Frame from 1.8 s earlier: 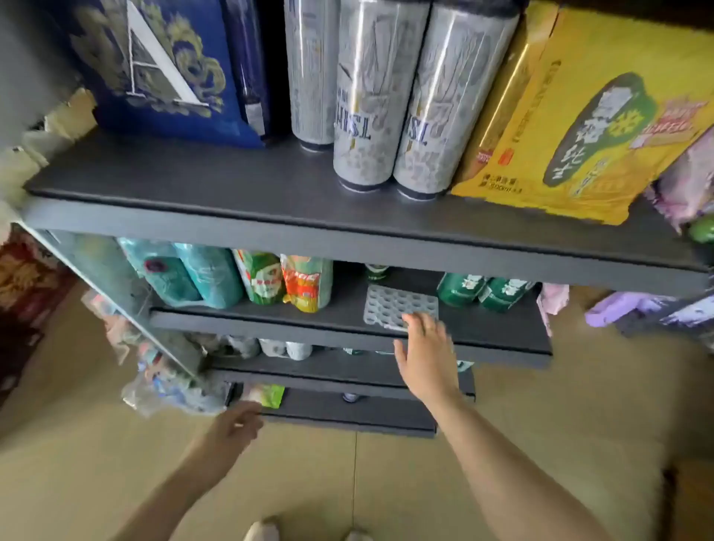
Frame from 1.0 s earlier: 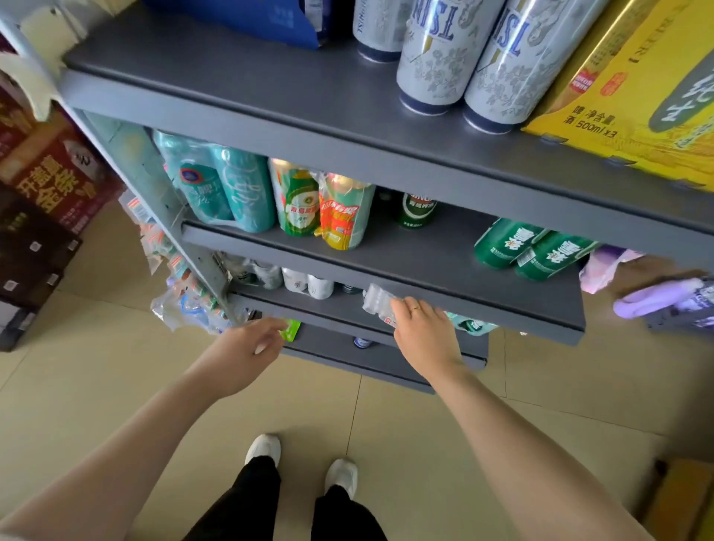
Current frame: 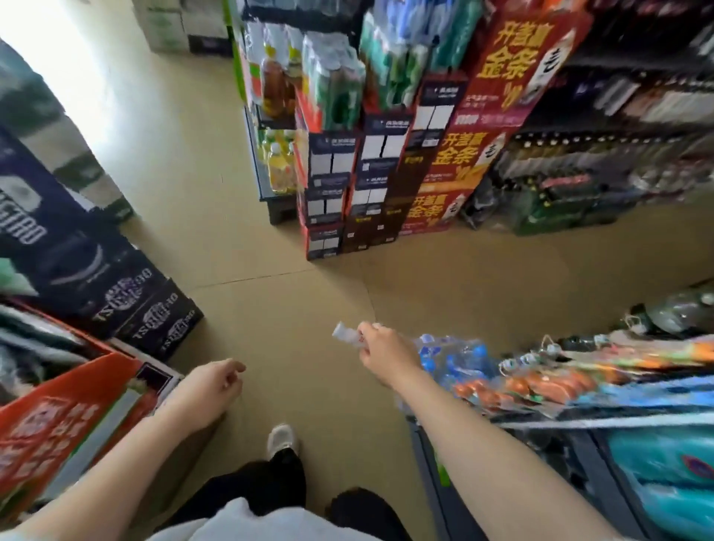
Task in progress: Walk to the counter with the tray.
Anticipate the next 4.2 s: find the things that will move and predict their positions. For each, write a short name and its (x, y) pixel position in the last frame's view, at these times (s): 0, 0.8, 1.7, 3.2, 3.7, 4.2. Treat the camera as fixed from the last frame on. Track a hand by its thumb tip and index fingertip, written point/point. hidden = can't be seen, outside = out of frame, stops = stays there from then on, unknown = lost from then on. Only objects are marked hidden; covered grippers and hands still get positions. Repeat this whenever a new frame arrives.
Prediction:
transparent plastic tray with holes: (350, 336) (266, 121) outside outside outside outside
left hand: (238, 378)/(246, 364) (175, 130)/(175, 130) outside outside outside outside
right hand: (368, 345)/(364, 340) (272, 120)/(275, 122) outside outside outside outside

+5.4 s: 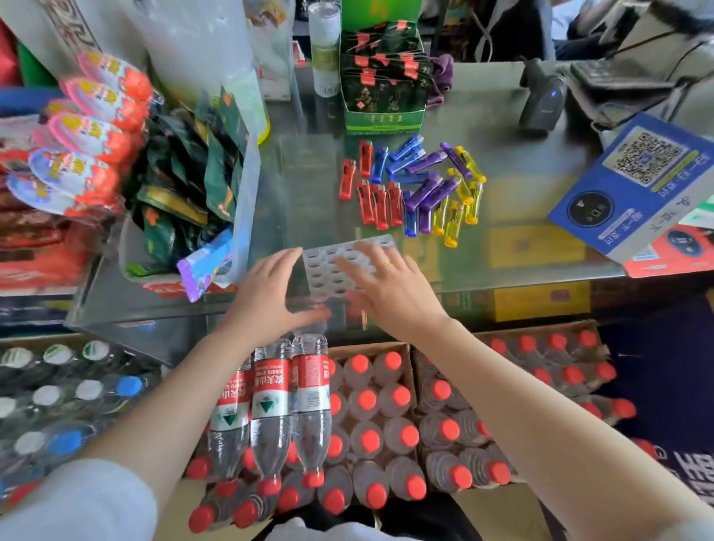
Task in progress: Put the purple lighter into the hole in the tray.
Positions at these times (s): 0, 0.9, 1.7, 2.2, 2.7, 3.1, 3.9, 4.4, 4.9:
transparent plastic tray with holes: (348, 269) (362, 259) (362, 257) (363, 258) (364, 256) (370, 253) stops
purple lighter: (423, 192) (419, 187) (372, 194) (325, 208) (326, 217) (336, 208) stops
purple lighter: (441, 192) (441, 192) (441, 192) (441, 192) (441, 192) (441, 192) (392, 189) (347, 218) (333, 229)
left hand: (332, 313)/(300, 246) (363, 278)/(327, 225) (349, 286)/(321, 225) (348, 285)/(322, 235) (351, 282)/(323, 234) (350, 276)/(320, 230) (353, 275)/(320, 231) (349, 285)/(327, 240) (348, 283)/(327, 240)
right hand: (349, 287)/(346, 260) (432, 189)/(449, 184) (367, 209)/(363, 208) (324, 229)/(321, 218) (326, 236)/(326, 226) (408, 200)/(401, 196) (396, 197)/(396, 190) (340, 237)/(341, 234) (336, 243)/(345, 239)

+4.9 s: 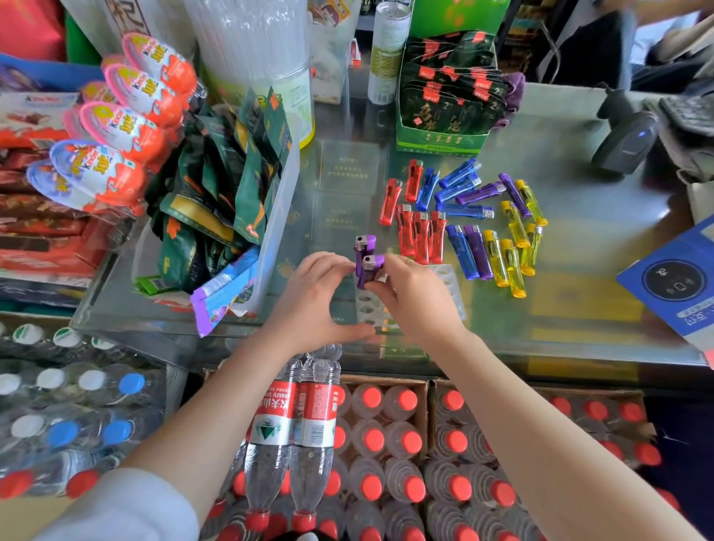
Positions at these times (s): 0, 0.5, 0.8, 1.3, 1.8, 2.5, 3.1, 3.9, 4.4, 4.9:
transparent plastic tray with holes: (406, 297) (406, 294) (406, 294) (424, 300) (426, 301) (410, 307) (424, 300) (424, 298) (430, 287) (430, 291)
purple lighter: (370, 269) (363, 268) (382, 261) stops
purple lighter: (479, 252) (479, 252) (479, 252) (481, 239) (480, 237) (418, 271) (388, 280) (385, 281) (395, 271) (395, 271)
left hand: (376, 327)/(359, 270) (376, 324)/(360, 269) (377, 324)/(362, 266) (391, 328)/(379, 267) (392, 331)/(377, 267) (391, 331)/(375, 272) (391, 328)/(375, 271) (394, 326)/(376, 270) (398, 311)/(378, 255) (396, 319)/(378, 259)
right hand: (369, 278)/(379, 273) (373, 280)/(374, 275) (438, 251)/(433, 247) (482, 250)/(488, 249) (499, 259)/(494, 250) (405, 283)/(405, 269) (386, 292)/(384, 278) (383, 294)/(385, 283) (473, 193)/(466, 193) (462, 202)/(468, 219)

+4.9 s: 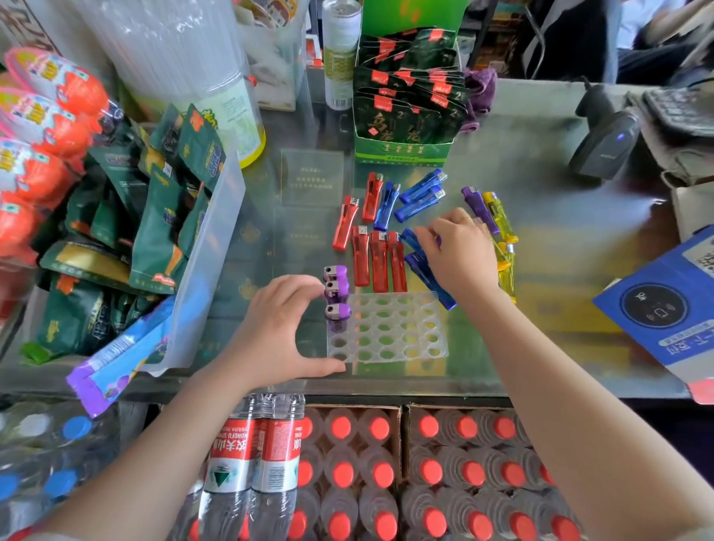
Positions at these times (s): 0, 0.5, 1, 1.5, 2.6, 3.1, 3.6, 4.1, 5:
transparent plastic tray with holes: (386, 327) (381, 332) (373, 345) (380, 342) (389, 326) (400, 322) (401, 322) (377, 337) (387, 337)
purple lighter: (437, 208) (434, 205) (384, 300) (350, 341) (348, 318) (340, 321) stops
purple lighter: (480, 211) (480, 211) (480, 211) (480, 211) (480, 211) (478, 203) (446, 204) (396, 333) (329, 363)
left hand: (345, 363)/(330, 290) (342, 371)/(330, 289) (342, 384)/(327, 307) (342, 380)/(327, 308) (354, 355)/(338, 293) (371, 355)/(359, 289) (368, 355)/(360, 289) (339, 372)/(325, 290) (347, 368)/(342, 296)
right hand: (423, 222)/(432, 237) (446, 225)/(447, 205) (389, 310)/(378, 311) (349, 352)/(347, 350) (362, 326)/(371, 316) (501, 215)/(490, 211) (464, 217)/(462, 219) (385, 344)/(379, 339) (335, 360)/(347, 356)

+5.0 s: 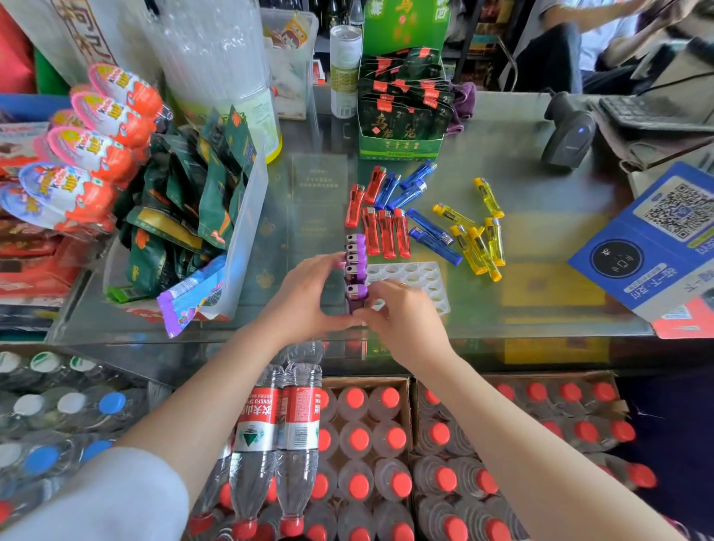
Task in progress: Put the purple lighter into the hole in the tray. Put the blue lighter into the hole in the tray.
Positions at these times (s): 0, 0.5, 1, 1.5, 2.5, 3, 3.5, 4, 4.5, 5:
transparent plastic tray with holes: (398, 290) (393, 291) (399, 290) (394, 296) (393, 295) (398, 294) (398, 295) (394, 298) (388, 299) (388, 301)
blue lighter: (435, 245) (435, 245) (425, 236) (391, 240) (378, 229) stops
blue lighter: (430, 226) (430, 226) (430, 226) (430, 226) (430, 226) (415, 229) (412, 252) (393, 263) (381, 260) (380, 261)
right hand: (356, 308)/(365, 305) (374, 298)/(377, 283) (437, 246)/(440, 242) (389, 257)/(386, 246) (397, 253)/(398, 229) (417, 241)/(423, 234) (432, 250)/(414, 244) (385, 277)/(383, 270) (374, 269)/(387, 258) (372, 278)/(391, 276)

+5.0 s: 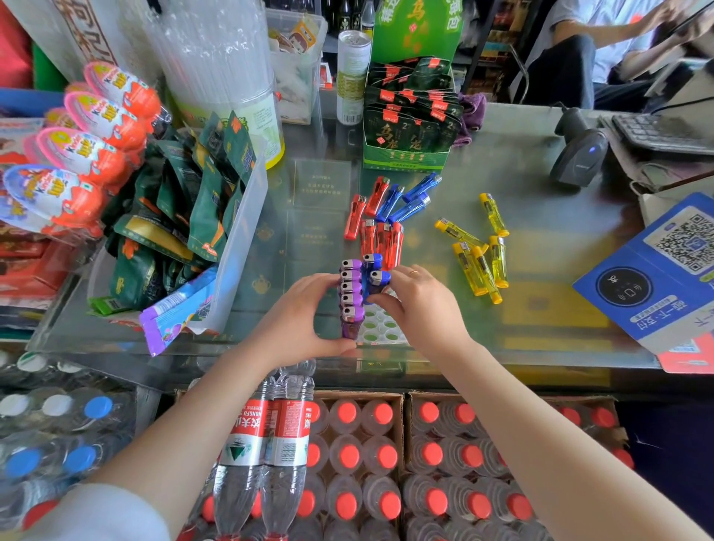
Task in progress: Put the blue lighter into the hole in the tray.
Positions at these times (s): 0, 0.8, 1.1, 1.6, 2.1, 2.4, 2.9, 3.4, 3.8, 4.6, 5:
transparent plastic tray with holes: (384, 320) (384, 312) (391, 300) (392, 295) (389, 301) (382, 303) (382, 306) (382, 304) (392, 299) (392, 297) (387, 303)
blue lighter: (377, 281) (368, 273) (370, 260) stops
blue lighter: (409, 209) (409, 209) (409, 209) (406, 208) (406, 254) (383, 281) (382, 281) (371, 280) stops
blue lighter: (389, 203) (389, 203) (389, 203) (389, 203) (389, 203) (389, 203) (389, 203) (389, 203) (389, 202) (411, 222) (414, 275)
left hand: (358, 343)/(354, 283) (355, 335)/(353, 278) (355, 328)/(350, 268) (357, 326)/(351, 262) (355, 327)/(349, 265) (361, 327)/(350, 271) (359, 327)/(349, 272) (359, 326)/(348, 273) (358, 326)/(347, 273) (359, 324)/(347, 267) (359, 326)/(349, 274)
right hand: (369, 296)/(388, 294) (358, 292)/(365, 271) (402, 244)/(390, 231) (403, 205)/(410, 211) (397, 266)/(406, 258) (375, 295)/(381, 282) (371, 294)/(377, 284) (369, 301)/(375, 291) (403, 208)/(389, 204) (405, 231)/(417, 216) (398, 285)/(395, 273)

